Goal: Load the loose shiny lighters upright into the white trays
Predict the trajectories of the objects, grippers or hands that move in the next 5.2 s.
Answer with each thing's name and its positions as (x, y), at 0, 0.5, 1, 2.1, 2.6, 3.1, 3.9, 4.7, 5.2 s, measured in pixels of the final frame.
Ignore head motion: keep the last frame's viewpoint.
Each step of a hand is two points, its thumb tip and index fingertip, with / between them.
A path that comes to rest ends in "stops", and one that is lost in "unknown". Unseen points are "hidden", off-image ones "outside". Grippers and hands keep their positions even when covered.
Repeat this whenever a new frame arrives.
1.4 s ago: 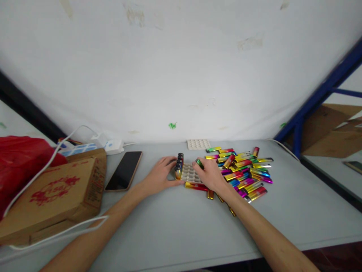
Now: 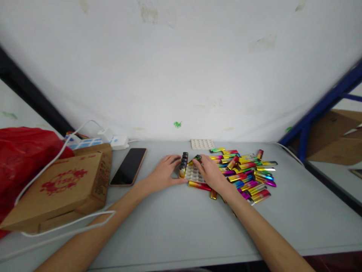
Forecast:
green and gold lighter: (217, 150) (217, 150) (217, 150) (214, 153) (213, 151) (208, 161) (203, 158) (191, 161) (191, 161)
right hand: (194, 160)/(196, 165) (190, 163)/(190, 163) (220, 152)/(215, 149) (216, 152)/(211, 150) (209, 148)/(209, 152) (198, 158)/(206, 170) (197, 159)/(198, 165) (191, 164)/(194, 167) (195, 188)/(196, 185)

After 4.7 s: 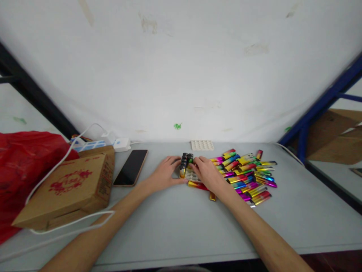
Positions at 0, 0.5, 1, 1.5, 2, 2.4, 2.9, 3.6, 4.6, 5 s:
red and gold lighter: (199, 186) (197, 184) (196, 167) (205, 162) (207, 164) (209, 164) (201, 164) (191, 165) stops
blue and gold lighter: hidden hidden hidden hidden hidden hidden hidden hidden (245, 176) (229, 148)
right hand: (191, 165)/(194, 167) (195, 188)/(196, 186) (196, 168)/(193, 166) (203, 155)/(202, 163) (197, 159)/(206, 172) (201, 161)/(208, 172) (194, 162)/(199, 171) (189, 168)/(195, 171) (242, 178)/(241, 175) (227, 148)/(225, 144)

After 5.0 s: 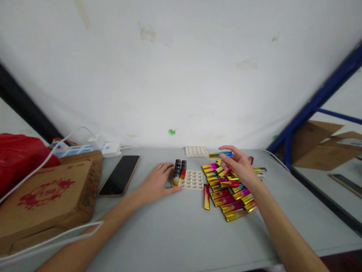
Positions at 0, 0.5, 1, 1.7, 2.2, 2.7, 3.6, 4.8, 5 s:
blue and gold lighter: (222, 155) (209, 161) (206, 167) (197, 168) (190, 174) (183, 175) stops
red and gold lighter: hidden hidden hidden hidden hidden hidden (232, 178) (195, 175) (194, 172)
right hand: (221, 155)/(219, 150) (208, 152)/(205, 159) (193, 164)/(203, 175) (191, 168)/(195, 177) (185, 175)/(189, 180) (202, 170)/(201, 173) (234, 181)/(231, 181) (193, 163)/(195, 180) (194, 160)/(192, 179)

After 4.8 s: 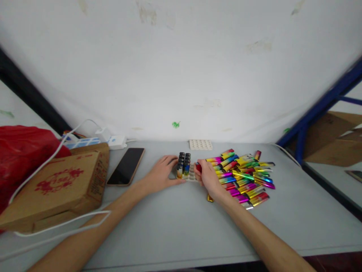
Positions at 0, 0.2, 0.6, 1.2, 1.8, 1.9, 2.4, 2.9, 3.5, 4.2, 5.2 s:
white slotted tray with lighters: (191, 173) (191, 173) (191, 173) (191, 173) (191, 173) (191, 173) (191, 173) (190, 174) (190, 179) stops
red and gold lighter: (199, 168) (198, 166) (197, 166) (188, 171) (185, 172) (185, 173) (185, 173) (182, 174) (179, 179) stops
magenta and gold lighter: (214, 159) (214, 159) (214, 159) (214, 159) (214, 159) (214, 159) (214, 158) (216, 151) (213, 158) (203, 157) (192, 166)
left hand: (185, 182)/(183, 161) (185, 182)/(183, 161) (185, 182)/(183, 162) (186, 182)/(184, 162) (184, 180)/(183, 162) (185, 180)/(183, 162) (185, 181)/(182, 162) (181, 181)/(181, 163) (177, 184)/(181, 165) (181, 188)/(181, 168) (183, 189)/(180, 169)
right hand: (197, 157)/(199, 174) (198, 153)/(196, 172) (193, 166)/(193, 171) (185, 173)/(191, 175) (185, 171)/(193, 173) (198, 162)/(201, 166) (216, 159)/(212, 159) (213, 148)/(212, 151) (203, 154)/(208, 166) (198, 158)/(198, 166) (190, 170)/(192, 170)

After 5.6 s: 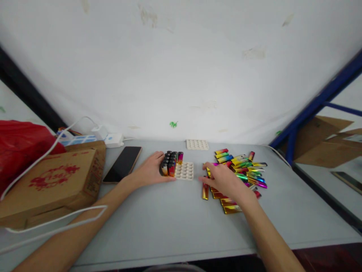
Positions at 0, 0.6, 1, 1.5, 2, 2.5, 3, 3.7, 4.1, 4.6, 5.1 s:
white slotted tray with lighters: (180, 170) (179, 170) (185, 177) (188, 179) stops
green and gold lighter: (175, 154) (175, 154) (181, 159) stops
green and gold lighter: (174, 157) (174, 157) (180, 162) stops
red and gold lighter: (173, 160) (173, 160) (179, 165) (182, 167) stops
blue and gold lighter: (172, 164) (172, 164) (178, 169) stops
red and gold lighter: (171, 172) (171, 171) (177, 178) (179, 179) stops
magenta and gold lighter: (180, 158) (180, 158) (187, 164) (189, 165) (190, 162) stops
red and gold lighter: (205, 189) (204, 165) (206, 158) (208, 164) (205, 163) (195, 166) (189, 168) stops
silver and gold lighter: hidden hidden hidden hidden hidden hidden (240, 156) (242, 156) (242, 152) (217, 151) (202, 167)
left hand: (175, 180)/(171, 163) (173, 179)/(170, 163) (180, 186)/(176, 169) (182, 190)/(178, 171) stops
right hand: (200, 176)/(202, 170) (197, 168)/(200, 170) (197, 158)/(199, 163) (196, 159)/(207, 172) (196, 160)/(201, 168) (190, 167)/(195, 174) (185, 170)/(191, 172) (236, 153)/(242, 156) (235, 152)/(238, 151) (211, 150)/(210, 153) (192, 163)/(201, 176)

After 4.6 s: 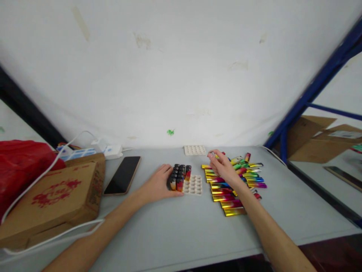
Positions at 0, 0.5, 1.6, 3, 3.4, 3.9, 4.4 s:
silver and gold lighter: (214, 156) (201, 171) (199, 170) (188, 178) stops
right hand: (208, 155)/(208, 158) (191, 168)/(201, 181) (190, 168)/(199, 178) (196, 169)/(204, 177) (231, 154)/(235, 152) (220, 159)/(225, 153) (214, 161)/(224, 154)

